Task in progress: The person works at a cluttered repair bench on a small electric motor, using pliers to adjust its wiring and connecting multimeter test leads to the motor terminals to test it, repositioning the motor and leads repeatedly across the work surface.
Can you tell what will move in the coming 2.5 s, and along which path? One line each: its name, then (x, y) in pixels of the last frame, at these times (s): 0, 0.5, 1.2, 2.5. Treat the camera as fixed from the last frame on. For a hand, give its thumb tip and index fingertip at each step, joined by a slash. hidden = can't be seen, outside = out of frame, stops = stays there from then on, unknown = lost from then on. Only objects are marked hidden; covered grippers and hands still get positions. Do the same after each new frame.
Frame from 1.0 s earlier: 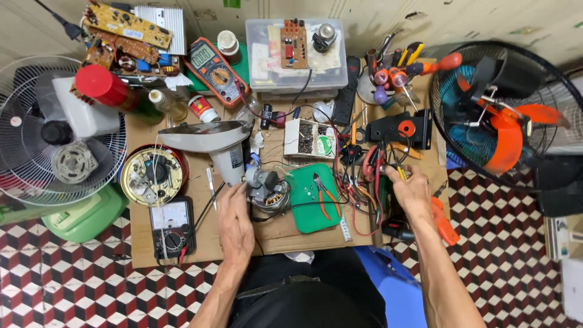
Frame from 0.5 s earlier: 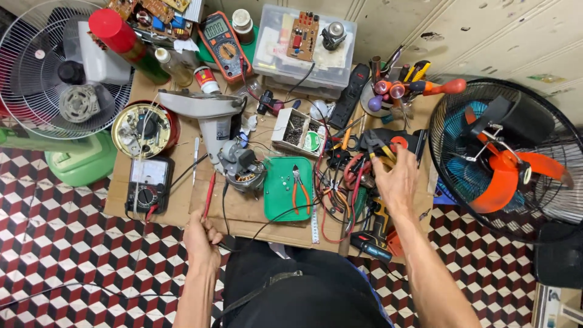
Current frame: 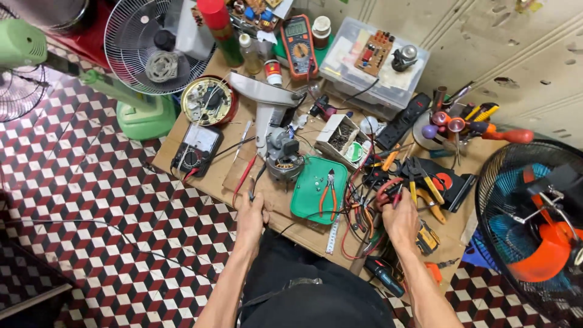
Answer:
red and black test leads of the orange multimeter: (396, 197) (346, 177) (305, 164) (305, 165)
black power cord with plug: (252, 191) (264, 176) (287, 166) (287, 169)
left hand: (259, 196)/(259, 191) (269, 172)/(277, 178) (287, 164)/(292, 165) (286, 164)/(290, 166)
right hand: (387, 204)/(404, 188) (342, 172)/(338, 167) (298, 165)/(298, 164) (296, 165)/(296, 166)

